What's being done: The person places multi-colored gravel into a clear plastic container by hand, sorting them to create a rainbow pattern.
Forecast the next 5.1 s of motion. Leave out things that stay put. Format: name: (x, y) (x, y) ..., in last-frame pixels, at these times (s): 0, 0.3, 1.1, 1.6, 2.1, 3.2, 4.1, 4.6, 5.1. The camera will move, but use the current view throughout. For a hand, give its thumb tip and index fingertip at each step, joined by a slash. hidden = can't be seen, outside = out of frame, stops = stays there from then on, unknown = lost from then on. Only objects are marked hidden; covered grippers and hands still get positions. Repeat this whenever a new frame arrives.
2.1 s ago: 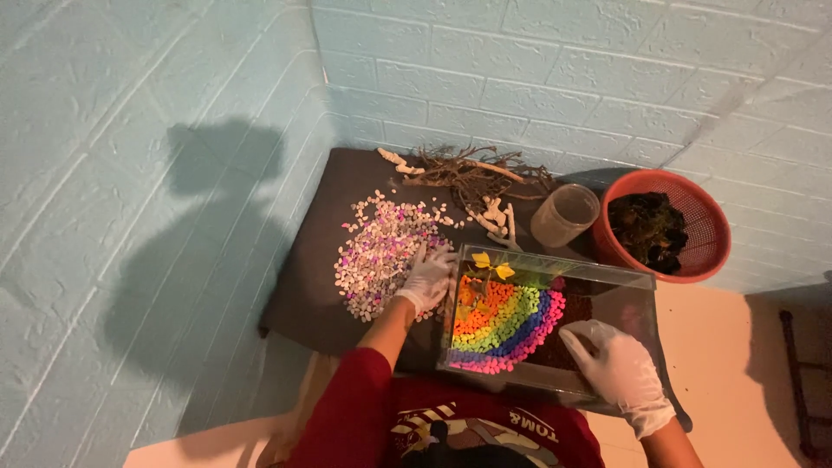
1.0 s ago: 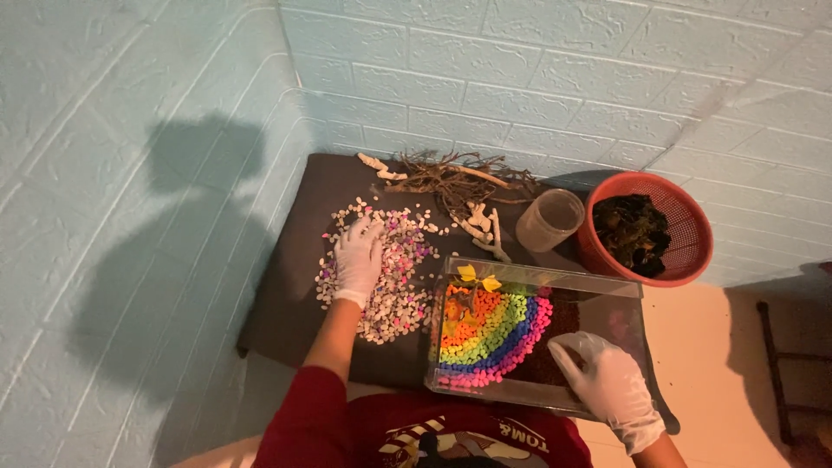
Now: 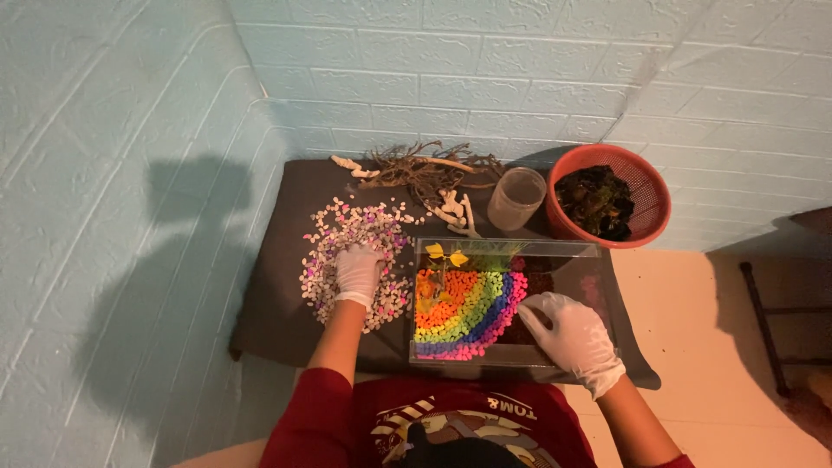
left hand: (384, 262)/(381, 265) (380, 255)/(380, 263) (463, 303)/(462, 299) (455, 305)/(452, 299) (454, 304)/(449, 304) (449, 299)/(442, 309) (451, 298)/(452, 300) (327, 298)/(331, 304) (341, 294)/(333, 291)
right hand: (518, 312)/(519, 309) (517, 312)/(518, 309) (462, 308)/(460, 297) (467, 344)/(466, 344) (462, 346)/(465, 342) (470, 335)/(471, 331) (479, 312)/(490, 307) (522, 303)/(526, 301) (520, 298)/(525, 297)

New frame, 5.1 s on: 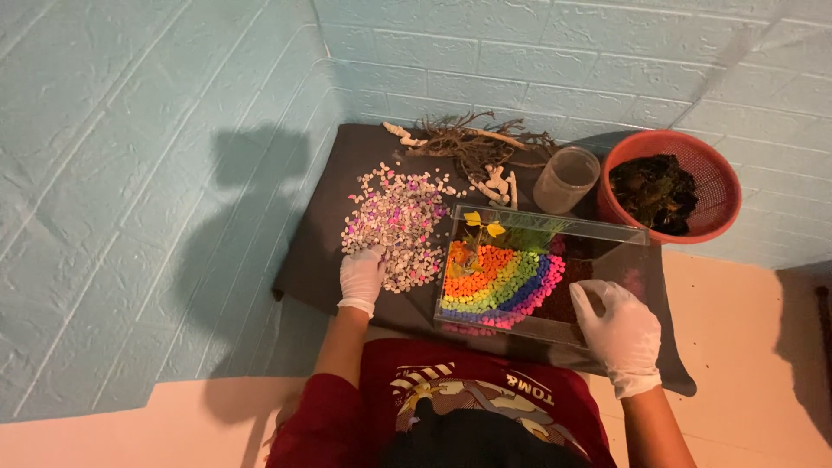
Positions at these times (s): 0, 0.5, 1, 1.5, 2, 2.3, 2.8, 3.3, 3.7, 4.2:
left hand: (386, 262)/(380, 259) (367, 248)/(368, 243) (374, 241)/(372, 242) (386, 241)/(383, 239) (497, 301)/(504, 295) (500, 302)/(503, 302) (493, 293)/(500, 286) (498, 300)/(503, 295) (500, 301)/(503, 295) (503, 296)/(505, 290)
right hand: (572, 289)/(578, 290) (576, 290)/(581, 290) (581, 290)/(587, 293) (582, 294)/(585, 292) (498, 308)/(504, 293) (514, 322)/(509, 313) (505, 326)/(522, 327) (508, 313)/(492, 294) (511, 317)/(506, 306) (522, 327)/(525, 326)

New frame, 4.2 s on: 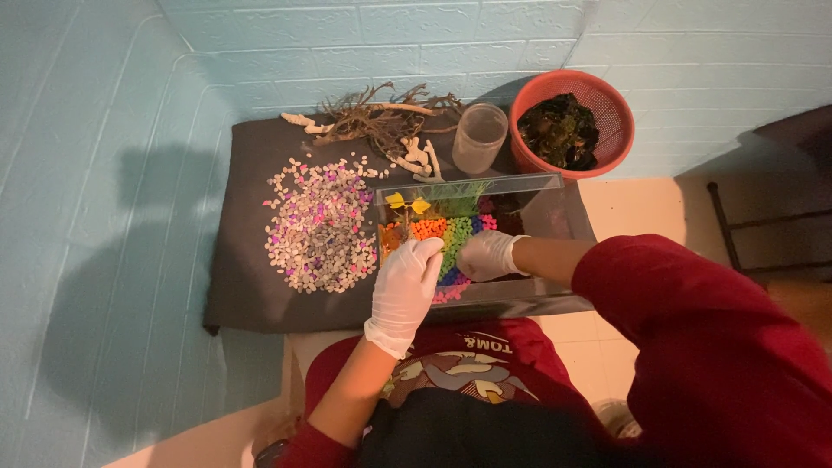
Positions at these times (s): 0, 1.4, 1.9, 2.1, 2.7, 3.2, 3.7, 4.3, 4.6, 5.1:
left hand: (440, 253)/(441, 247) (365, 241)/(374, 233) (331, 217)/(326, 211) (335, 220)/(328, 213) (332, 219)/(330, 219) (373, 238)/(378, 237) (451, 256)/(450, 248) (450, 256)/(449, 249) (450, 256)/(448, 248) (456, 260)/(453, 247)
right hand: (470, 277)/(473, 276) (497, 259)/(499, 253) (503, 248)/(507, 246) (501, 245)/(506, 244) (502, 246)/(506, 246) (455, 256)/(449, 245) (476, 259)/(468, 255) (478, 265)/(477, 266) (477, 263)/(482, 265) (463, 258)/(454, 250)

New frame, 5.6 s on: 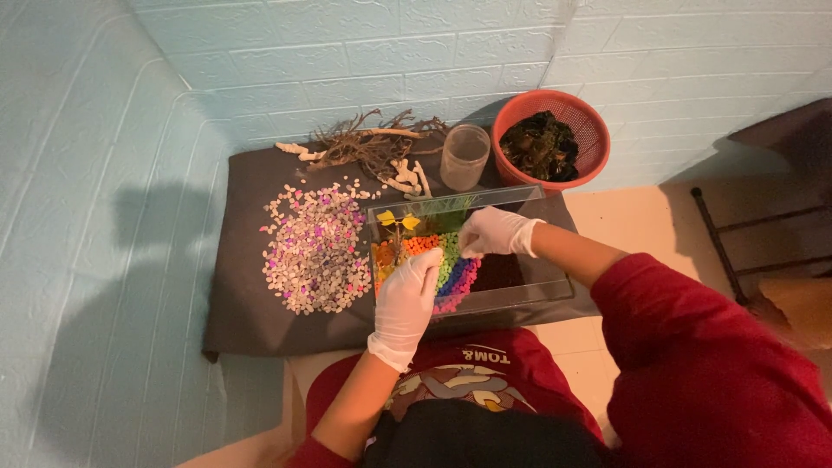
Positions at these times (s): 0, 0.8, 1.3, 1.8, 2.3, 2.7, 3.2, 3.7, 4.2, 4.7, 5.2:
left hand: (435, 266)/(438, 254) (434, 262)/(441, 252) (435, 262)/(440, 251) (436, 264)/(443, 255) (386, 271)/(395, 266) (301, 221)/(309, 213) (302, 203)/(307, 199) (306, 211)/(300, 210) (310, 192)/(306, 206) (469, 249)/(465, 250) (451, 263)/(447, 271)
right hand: (464, 257)/(461, 253) (488, 230)/(493, 242) (494, 225)/(495, 239) (495, 228)/(498, 240) (490, 284)/(493, 283) (500, 278)/(502, 276) (511, 273)/(513, 273) (515, 273)/(515, 273) (510, 268)/(510, 269) (476, 261)/(469, 248) (504, 229)/(504, 235)

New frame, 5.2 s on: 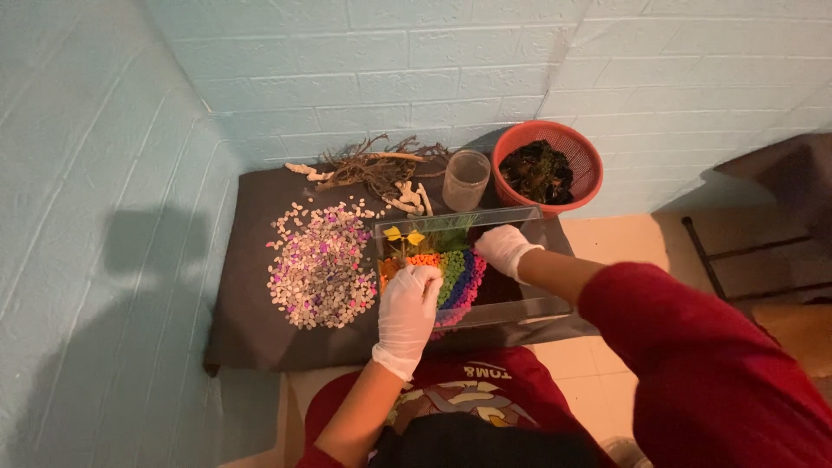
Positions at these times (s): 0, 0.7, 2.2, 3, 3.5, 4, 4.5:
left hand: (440, 279)/(436, 285) (445, 279)/(444, 271) (441, 274)/(444, 272) (394, 288)/(407, 300) (337, 281)/(318, 256) (336, 263)/(342, 237) (355, 259)/(340, 260)
right hand: (493, 251)/(494, 257) (495, 248)/(496, 253) (491, 267)/(497, 263) (477, 296)/(482, 299) (479, 288)/(482, 287) stops

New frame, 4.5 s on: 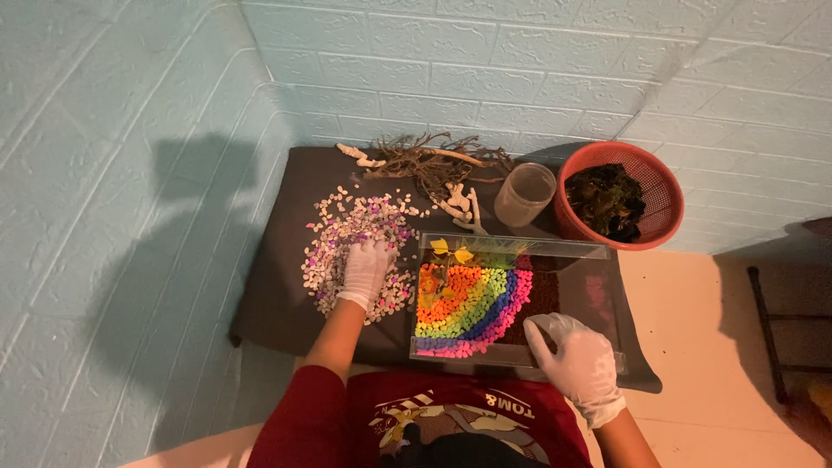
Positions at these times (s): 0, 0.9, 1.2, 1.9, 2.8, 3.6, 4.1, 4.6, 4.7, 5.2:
left hand: (394, 260)/(378, 258) (391, 256)/(382, 255) (384, 255)/(374, 254) (382, 252)/(386, 247) (477, 310)/(482, 298) (480, 310)/(486, 304) (479, 310)/(477, 284) (473, 302)/(473, 280) stops
right hand: (528, 327)/(529, 324) (530, 327)/(531, 326) (531, 326)/(531, 326) (525, 328)/(526, 327) (515, 297)/(511, 298) (509, 302)/(514, 307) (490, 315)/(478, 303) (490, 324)/(484, 321) stops

